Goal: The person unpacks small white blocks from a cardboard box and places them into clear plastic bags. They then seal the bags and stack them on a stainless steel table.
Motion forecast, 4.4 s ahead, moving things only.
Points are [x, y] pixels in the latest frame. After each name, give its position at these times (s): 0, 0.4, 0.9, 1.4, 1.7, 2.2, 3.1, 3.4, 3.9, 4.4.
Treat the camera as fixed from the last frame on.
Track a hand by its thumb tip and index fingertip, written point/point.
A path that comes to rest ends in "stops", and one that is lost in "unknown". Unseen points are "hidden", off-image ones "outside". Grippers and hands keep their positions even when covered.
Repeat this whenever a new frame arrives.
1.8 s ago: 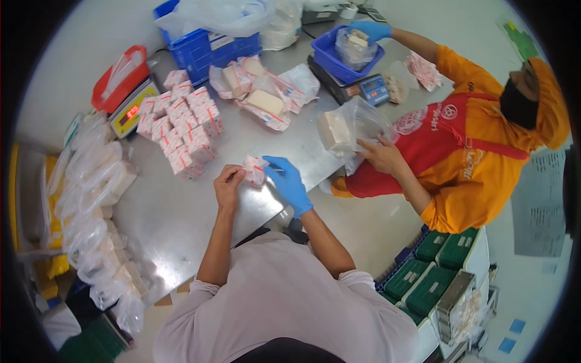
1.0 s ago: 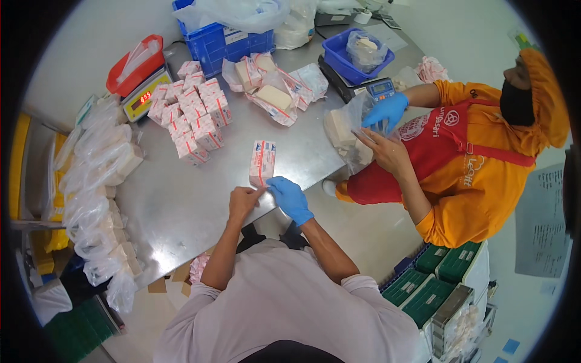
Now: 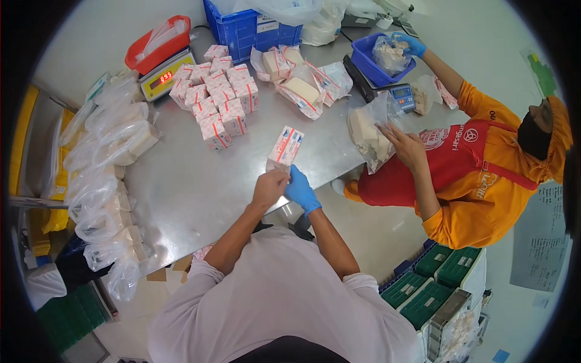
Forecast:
butter block in red-and-white wrapper: [285, 149] [285, 149] [290, 174] [294, 154] [293, 141] [285, 145] [292, 144] [289, 139] [289, 133] [282, 132]
left hand: [288, 179]/[285, 175] [277, 172]/[274, 173] [288, 166]/[306, 160] [286, 162]/[290, 143] [293, 153]/[282, 132] [271, 150]/[268, 141] [230, 255]/[230, 258] [266, 167]/[267, 157] [272, 158]/[278, 153] [275, 158]/[275, 156]
right hand: [277, 179]/[283, 174] [300, 169]/[301, 179] [295, 189]/[295, 188] [306, 176]/[308, 177] [315, 160]/[314, 159] [281, 186]/[278, 187] [294, 177]/[297, 178] [290, 145]/[303, 134] [289, 139]/[299, 125] [286, 156]/[290, 148]

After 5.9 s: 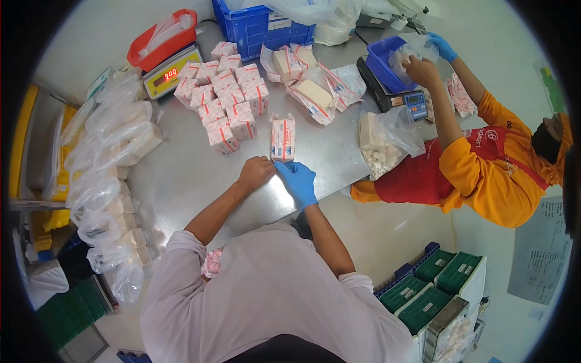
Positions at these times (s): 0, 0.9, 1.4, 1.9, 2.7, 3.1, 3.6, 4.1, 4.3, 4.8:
butter block in red-and-white wrapper: [283, 139] [286, 131] [281, 151] [281, 158] [281, 157] [284, 156] [282, 161] [288, 117] [295, 76] [303, 45]
left hand: [275, 171]/[277, 168] [283, 154]/[273, 150] [268, 170]/[269, 162] [277, 159]/[283, 156] [263, 189]/[267, 179] [257, 145]/[253, 144] [259, 160]/[257, 156] [282, 122]/[274, 117] [293, 78]/[281, 77] [279, 87]/[274, 78]
right hand: [283, 164]/[286, 170] [294, 153]/[290, 159] [291, 176]/[288, 179] [292, 171]/[290, 174] [305, 154]/[318, 144] [287, 130]/[290, 132] [302, 134]/[302, 140] [299, 111]/[299, 108] [309, 70]/[307, 69] [330, 62]/[334, 62]

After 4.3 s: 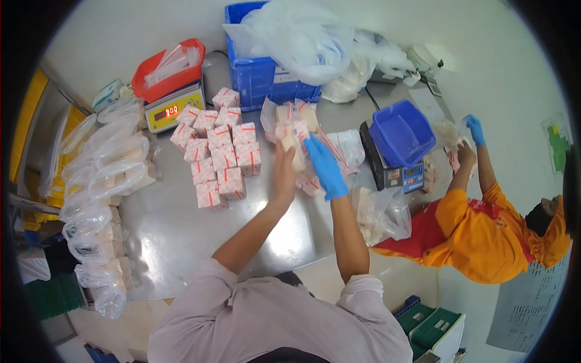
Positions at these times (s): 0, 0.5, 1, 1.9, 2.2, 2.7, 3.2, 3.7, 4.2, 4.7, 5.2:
butter block in red-and-white wrapper: [294, 143] [309, 108] stops
butter block on opened wrapper: [310, 165] [310, 165] [304, 167] [296, 172] stops
butter block in red-and-white wrapper: [231, 182] [231, 182] [231, 182] [234, 179] [232, 180] [282, 226] [284, 218] [283, 223] [274, 226] [273, 230] [278, 240]
left hand: [290, 148]/[281, 140] [277, 153]/[273, 141] [297, 163]/[298, 166] [250, 192]/[245, 175] [235, 192]/[237, 165] [276, 231]/[277, 219] [278, 218]/[280, 217] [271, 232]/[273, 227] [257, 241]/[256, 238] [255, 243]/[252, 240] [263, 239]/[276, 230]
right hand: [309, 141]/[308, 135] [333, 130]/[339, 127] [318, 166]/[332, 163] [305, 201]/[314, 189] [224, 210]/[252, 173] [273, 232]/[288, 204] [287, 231]/[297, 219] [294, 226]/[293, 219] [272, 251]/[272, 245] [269, 251]/[282, 245] [286, 256]/[287, 253]

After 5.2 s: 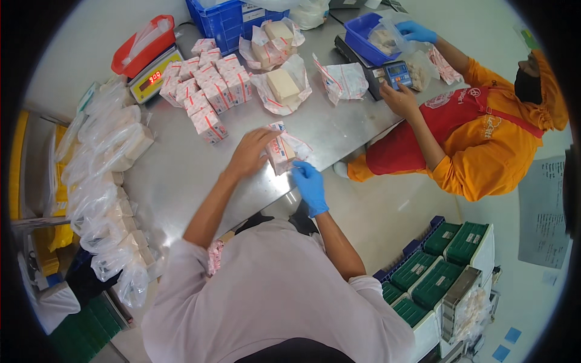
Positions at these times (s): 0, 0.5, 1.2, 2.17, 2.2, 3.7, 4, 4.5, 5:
butter block in red-and-white wrapper: [282, 151] [287, 138] [287, 142] [280, 134] [280, 133] [275, 147] [290, 149] [308, 67] [296, 69]
left hand: [267, 154]/[278, 139] [286, 156]/[274, 137] [274, 176]/[270, 179] [274, 164]/[268, 167] [275, 162]/[268, 165] [240, 140]/[242, 147] [270, 145]/[272, 153] [311, 64]/[304, 74] [224, 114]/[204, 110]
right hand: [295, 168]/[296, 166] [301, 160]/[308, 153] [293, 156]/[297, 156] [277, 158]/[281, 169] [278, 157]/[281, 168] [301, 126]/[304, 135] [306, 139]/[303, 138] [319, 66]/[322, 66] [324, 80]/[320, 80]

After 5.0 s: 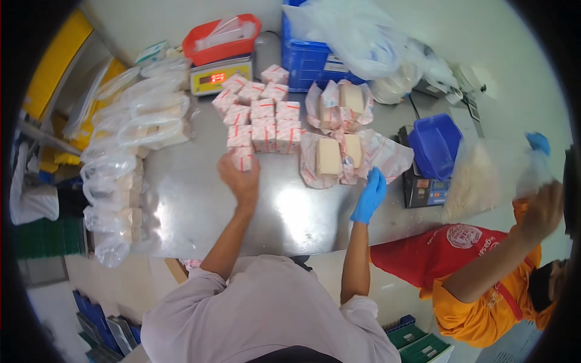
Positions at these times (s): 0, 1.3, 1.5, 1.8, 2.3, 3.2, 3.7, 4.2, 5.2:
butter block in red-and-white wrapper: [241, 160] [267, 174] [268, 179] [265, 200] [266, 194] [273, 219] [287, 209] [283, 207] [285, 198]
left hand: [267, 160]/[251, 146] [263, 168]/[265, 164] [258, 190]/[259, 185] [255, 221]/[255, 219] [250, 214]/[250, 212] [255, 223]/[260, 212] [279, 222]/[282, 199] [262, 230]/[262, 228] [268, 215]/[261, 216]
right hand: [373, 174]/[371, 169] [282, 167]/[285, 163] [281, 177]/[281, 174] [270, 226]/[270, 221] [255, 220]/[260, 222] [291, 231]/[294, 234] [284, 239]/[291, 235] [278, 224]/[288, 222] [273, 221]/[280, 222]

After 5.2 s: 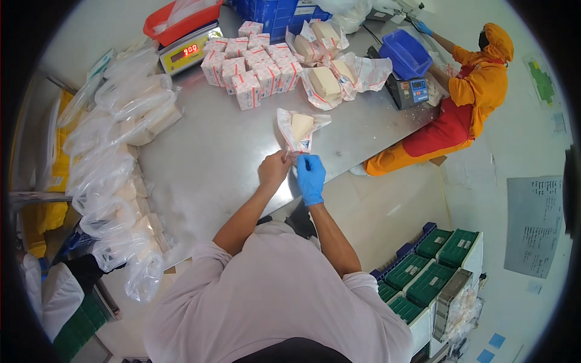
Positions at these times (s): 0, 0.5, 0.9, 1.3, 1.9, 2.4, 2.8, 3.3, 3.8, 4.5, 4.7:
butter block in red-and-white wrapper: [300, 131] [301, 128] [294, 134] [289, 146] [283, 148] [356, 124] [368, 63] [351, 56] [334, 49] stops
butter block in red-and-white wrapper: [289, 74] [289, 74] [289, 74] [289, 74] [289, 74] [289, 74] [289, 74] [289, 74] [284, 72] [296, 99] [293, 97]
left hand: [289, 156]/[282, 162] [296, 152]/[293, 148] [264, 152]/[262, 155] [253, 168]/[250, 168] [256, 139]/[257, 147] [337, 119]/[332, 131] [360, 57]/[351, 69] [362, 37]/[355, 37] [279, 85]/[290, 62] [291, 111]/[288, 100] [287, 99]/[283, 91]
right hand: [301, 154]/[304, 156] [304, 151]/[300, 157] [301, 158]/[295, 160] [316, 169]/[315, 170] [308, 133]/[305, 135] [366, 119]/[361, 117] [381, 59]/[375, 59] [347, 39]/[340, 46] [304, 77]/[304, 61] [298, 108]/[308, 88] [294, 105]/[307, 93]

